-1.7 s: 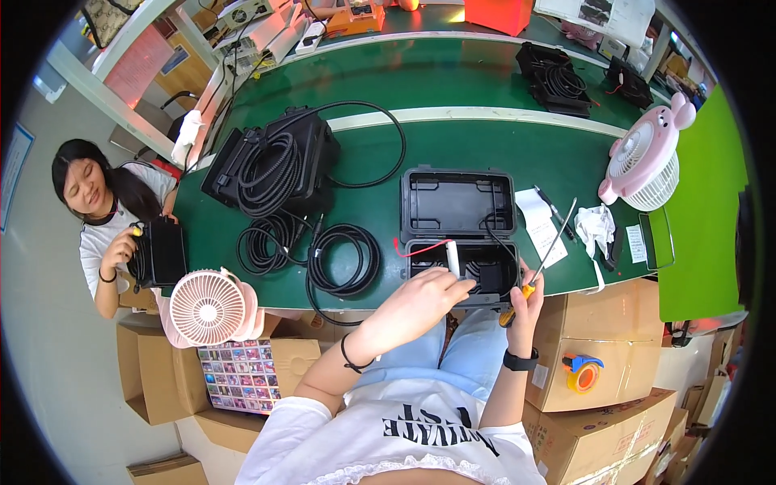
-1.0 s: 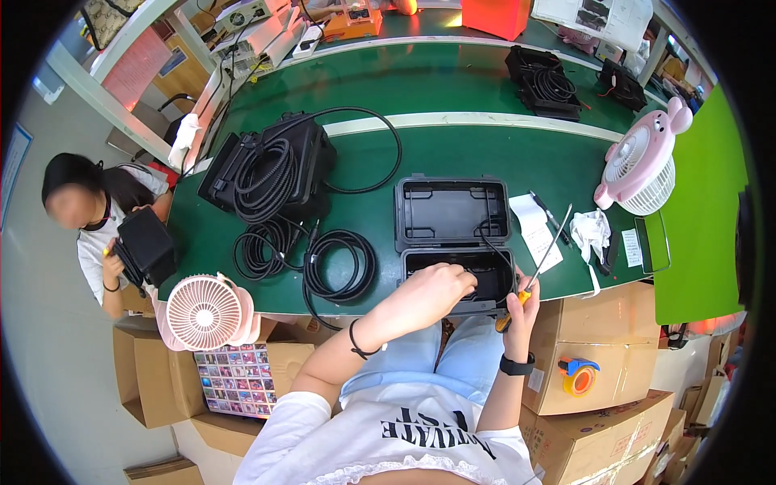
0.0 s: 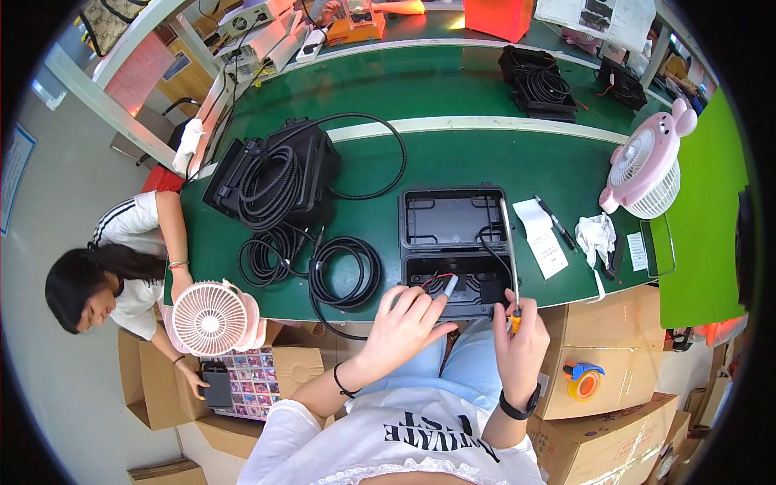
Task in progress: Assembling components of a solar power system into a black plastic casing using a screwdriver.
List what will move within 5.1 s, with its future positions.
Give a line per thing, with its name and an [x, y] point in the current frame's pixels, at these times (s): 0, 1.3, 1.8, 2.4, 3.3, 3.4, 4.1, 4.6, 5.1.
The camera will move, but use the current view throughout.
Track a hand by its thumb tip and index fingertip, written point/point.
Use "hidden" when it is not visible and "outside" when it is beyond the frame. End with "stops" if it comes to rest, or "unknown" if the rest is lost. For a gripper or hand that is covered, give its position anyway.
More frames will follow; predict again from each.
black plastic casing with solar panel: [456, 257] [448, 272] [446, 236] [445, 262] [444, 261] [445, 258] [447, 248] [445, 247] [452, 242]
orange-handled screwdriver: [515, 301] [565, 235] [553, 247] [564, 283] [566, 280] [566, 277] [543, 275] [536, 279] [535, 285]
white connector with red wire: [450, 286] [431, 291] [431, 291] [431, 291] [431, 291] [431, 291] hidden hidden hidden
left hand: [451, 327]/[443, 299] [461, 343]/[484, 330] [471, 312]/[476, 288] [410, 323]/[423, 325] [413, 324]/[399, 329] [414, 322]/[393, 322] [416, 284]/[400, 263] [412, 277]/[393, 256] [422, 271]/[404, 253]
right hand: [499, 308]/[511, 305] [520, 238]/[547, 245] [522, 239]/[538, 254] [525, 265]/[541, 280] [526, 262]/[543, 278] [526, 263]/[542, 278] [509, 272]/[519, 281] [510, 275]/[519, 291] [501, 284]/[514, 289]

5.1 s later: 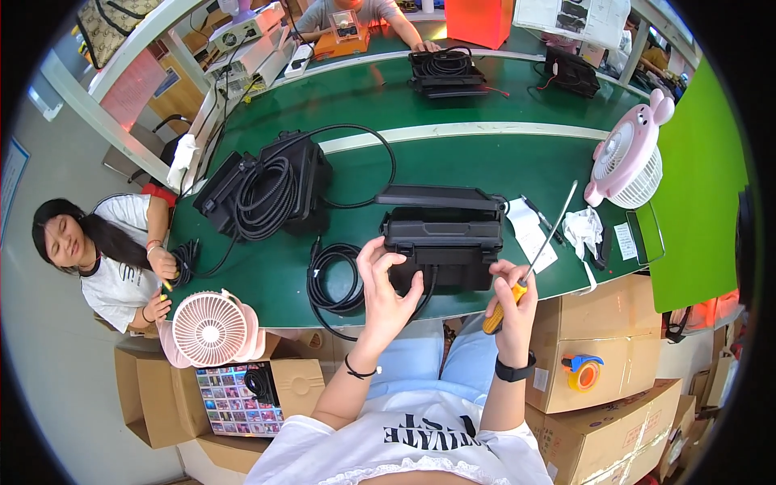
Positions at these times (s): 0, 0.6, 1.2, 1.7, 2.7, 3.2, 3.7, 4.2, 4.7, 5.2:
black plastic casing with solar panel: [441, 242] [439, 234] [450, 222] [448, 220] [442, 221] [439, 238] [434, 215] stops
orange-handled screwdriver: [525, 278] [509, 252] [485, 244] [474, 247] [472, 256] [528, 283] [488, 301] [472, 290] [466, 295] [456, 302]
left hand: [414, 274]/[395, 256] [414, 260]/[394, 230] [411, 230]/[407, 186] [420, 223]/[412, 207] [419, 247]/[414, 235] [446, 257]/[447, 228] [440, 200]/[438, 180] [419, 188]/[420, 187] stops
right hand: [492, 279]/[505, 284] [480, 261]/[493, 263] [462, 275]/[487, 257] [467, 270]/[489, 221] [460, 267]/[480, 224] [507, 303]/[523, 276] [492, 324]/[498, 295] [482, 315]/[482, 292] [471, 321]/[472, 291] [457, 334]/[447, 307]

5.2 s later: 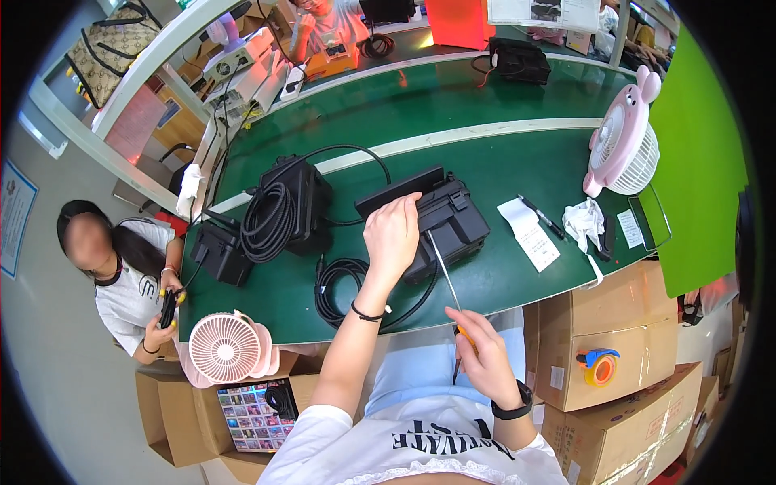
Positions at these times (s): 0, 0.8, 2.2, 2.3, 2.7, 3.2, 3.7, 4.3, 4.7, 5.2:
black plastic casing with solar panel: [430, 223] [429, 224] [421, 260] [421, 262] [456, 282] [463, 272] [456, 281] [446, 285] [434, 269] [366, 215]
orange-handled screwdriver: [458, 308] [451, 310] [531, 274] [523, 269] [555, 266] [532, 269] [526, 257] [512, 250] [493, 216] [480, 242]
coiled black cable: [343, 290] [343, 290] [343, 290] [343, 290] [343, 290] [343, 290] [264, 314] [455, 282] [444, 252] [367, 189]
left hand: [410, 200]/[416, 198] [410, 201]/[416, 198] [389, 260]/[386, 242] [403, 271]/[396, 254] [470, 320]/[483, 309] [379, 313]/[352, 284] [287, 390]/[269, 342] [432, 365]/[389, 283] [438, 321]/[388, 273] [391, 254]/[328, 212]
right hand: [462, 339]/[450, 313] [456, 343]/[445, 316] [506, 291]/[504, 279] [495, 289]/[499, 270] [532, 281]/[534, 259] [504, 291]/[525, 265] [498, 291]/[516, 261] [485, 284]/[500, 251] [473, 250]/[482, 223] [467, 260]/[464, 247]

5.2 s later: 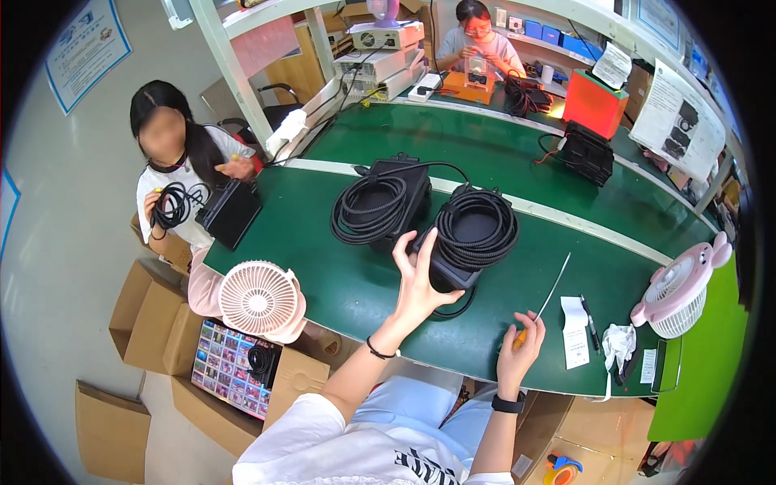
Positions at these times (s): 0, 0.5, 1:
black plastic casing with solar panel: [461, 249] [435, 239] [398, 204]
coiled black cable: [477, 227] [450, 217] [393, 182]
left hand: [460, 292]/[433, 228] [442, 283]/[394, 213] [403, 243]/[350, 192]

